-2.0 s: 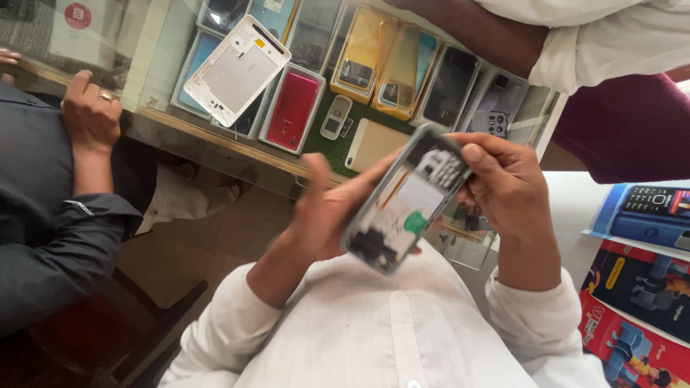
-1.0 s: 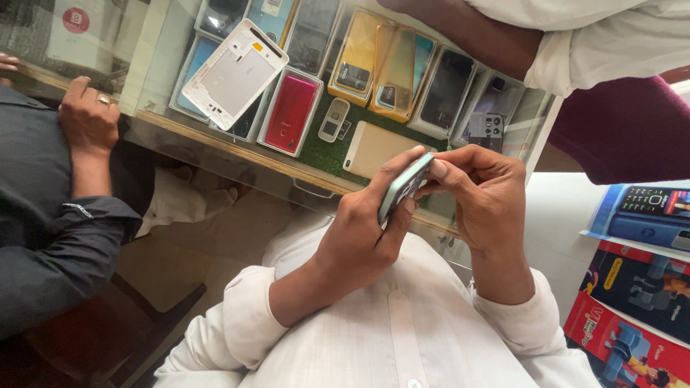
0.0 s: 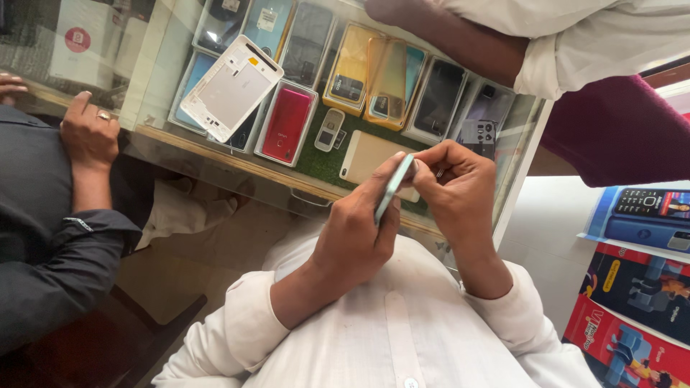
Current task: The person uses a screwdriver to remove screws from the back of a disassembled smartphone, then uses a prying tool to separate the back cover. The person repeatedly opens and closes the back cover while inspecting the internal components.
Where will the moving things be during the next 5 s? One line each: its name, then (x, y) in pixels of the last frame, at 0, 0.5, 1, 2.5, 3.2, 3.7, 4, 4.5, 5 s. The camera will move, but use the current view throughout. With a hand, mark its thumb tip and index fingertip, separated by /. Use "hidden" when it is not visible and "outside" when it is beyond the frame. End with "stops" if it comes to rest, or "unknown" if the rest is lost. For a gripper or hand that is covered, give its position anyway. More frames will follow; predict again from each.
smartphone with exposed internals: (394, 189) (397, 192) (384, 200) (361, 217) (422, 243) (402, 249) (398, 242) (400, 249) (399, 248)
left hand: (394, 200)/(398, 150) (395, 209)/(397, 156) (392, 199)/(398, 168) (351, 186)/(374, 174) (429, 227)/(441, 209) (409, 257)/(418, 222) (402, 251)/(409, 217) (407, 258)/(413, 224) (406, 255)/(413, 219)
right hand: (416, 162)/(412, 163) (409, 161)/(415, 169) (415, 172)/(421, 170) (452, 240)/(465, 260) (449, 227)/(442, 219) (427, 243)/(421, 239) (414, 239)/(411, 234) (424, 241)/(416, 237) (424, 243)/(419, 237)

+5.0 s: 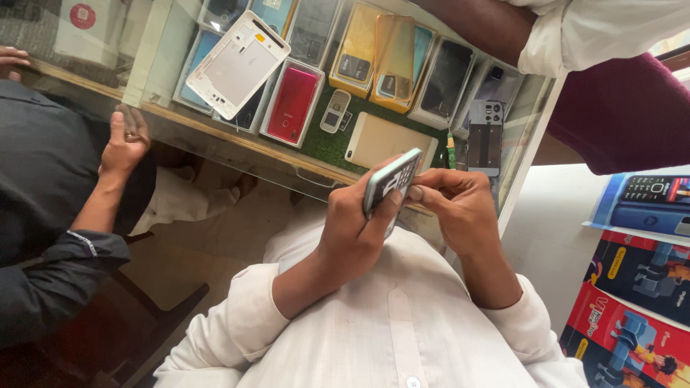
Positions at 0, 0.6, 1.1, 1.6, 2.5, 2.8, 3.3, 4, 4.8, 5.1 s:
smartphone with exposed internals: (390, 190) (388, 183) (369, 161) (397, 134) (414, 172) (416, 165) (417, 163) (420, 159) (420, 155) (420, 153)
left hand: (397, 189)/(404, 155) (397, 176)/(403, 143) (367, 133)/(389, 109) (393, 103)/(412, 88) (422, 144)/(433, 126) (427, 138)/(439, 119) (429, 136)/(440, 116) (430, 132)/(442, 111) (431, 126)/(441, 106) (429, 123)/(440, 105)
right hand: (416, 189)/(410, 184) (414, 179)/(409, 173) (440, 148)/(431, 160) (444, 143)/(438, 138) (437, 166)/(434, 166) (444, 160)/(439, 160) (441, 162)/(439, 159) (446, 156)/(442, 156) (441, 156)/(440, 152) (446, 147)/(440, 151)

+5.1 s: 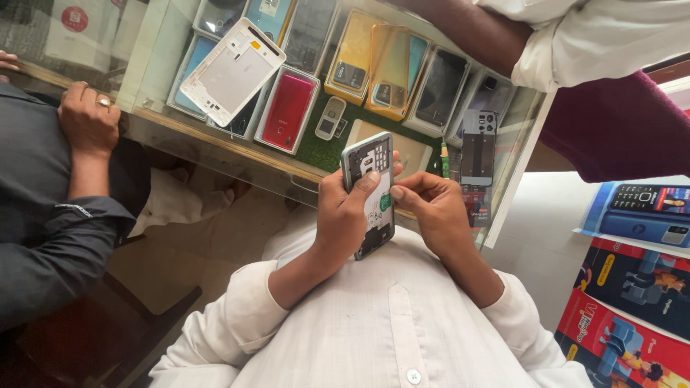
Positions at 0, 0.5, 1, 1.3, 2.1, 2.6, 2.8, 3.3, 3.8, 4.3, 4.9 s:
smartphone with exposed internals: (371, 196) (374, 193) (371, 183) (370, 186) (366, 204) (371, 204) (369, 202) (361, 207) (346, 207) (357, 208) (367, 211)
left hand: (375, 174)/(388, 154) (380, 172)/(393, 155) (375, 160)/(391, 147) (375, 165)/(390, 152) (369, 183)/(385, 167) (376, 183)/(391, 166) (374, 181)/(388, 165) (365, 186)/(379, 170) (345, 183)/(363, 167) (349, 179)/(373, 163) (366, 183)/(385, 171)
right hand: (397, 189)/(393, 191) (400, 192)/(399, 188) (396, 187)/(397, 180) (395, 187)/(397, 183) (392, 204)/(388, 201) (397, 204)/(393, 201) (394, 202)/(391, 200) (385, 205)/(388, 205) (388, 218)/(386, 218) (402, 217)/(397, 208) (395, 214)/(393, 213)

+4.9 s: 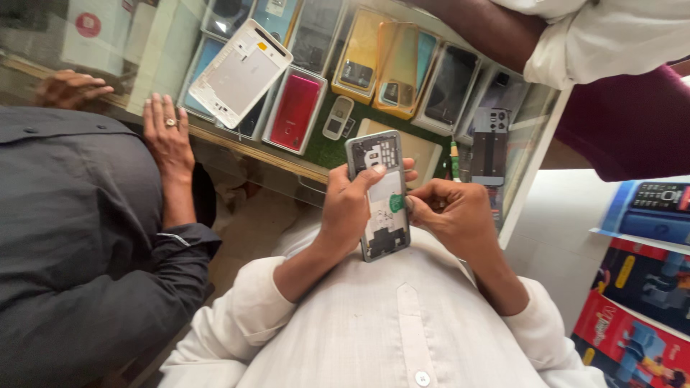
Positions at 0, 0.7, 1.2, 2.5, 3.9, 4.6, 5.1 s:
smartphone with exposed internals: (379, 196) (374, 188) (370, 198) (343, 195) (366, 181) (368, 168) (374, 177)
left hand: (379, 168)/(398, 157) (374, 158)/(395, 151) (370, 169)/(388, 162) (339, 168)/(357, 159) (373, 158)/(393, 156) (362, 134)/(387, 127) (367, 146)/(391, 137)
right hand: (407, 199)/(406, 198) (400, 186)/(400, 191) (397, 196)/(396, 199) (368, 192)/(368, 194) (379, 189)/(393, 190) (437, 194)/(436, 209) (418, 197)/(421, 190)

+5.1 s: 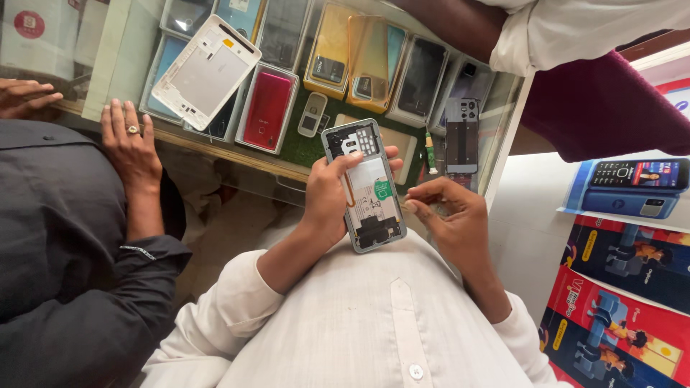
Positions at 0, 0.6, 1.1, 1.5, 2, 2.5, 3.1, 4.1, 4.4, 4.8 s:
left hand: (357, 155)/(379, 145) (359, 161)/(379, 148) (354, 155)/(375, 142) (368, 158)/(388, 146) (359, 165)/(381, 154) (364, 173)/(385, 160) (361, 175)/(380, 163) (366, 173)/(383, 161) (368, 172)/(385, 159) (354, 164)/(373, 151)
right hand: (409, 202)/(411, 195) (392, 201)/(400, 201) (422, 213)/(431, 225) (402, 203)/(402, 192) (393, 213)/(397, 208) (395, 210)/(391, 208) (389, 208)/(390, 207) (389, 208)/(385, 205) (379, 210)/(391, 211) (390, 224)/(393, 221)

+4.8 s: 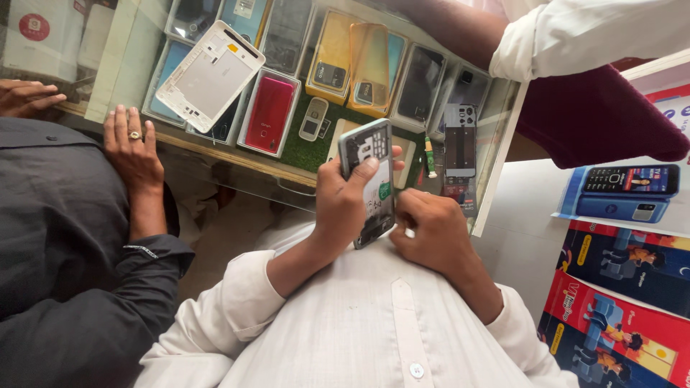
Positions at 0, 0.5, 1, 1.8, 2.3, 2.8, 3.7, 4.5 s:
smartphone with exposed internals: (369, 184) (364, 178) (374, 182) (376, 190) (383, 191) (385, 192) (392, 195) (396, 200)
left hand: (373, 160)/(390, 147) (354, 148)/(377, 131) (365, 151)/(388, 134) (370, 162)/(390, 141) (378, 163)/(398, 149) (380, 163)/(399, 150) (385, 164)/(405, 146) (382, 159)/(414, 151)
right hand: (405, 220)/(409, 217) (435, 213)/(435, 207) (548, 333)/(552, 294) (397, 201)/(395, 188) (394, 201)/(385, 191) (398, 209)/(383, 189) (424, 224)/(427, 213) (455, 214)/(463, 211)

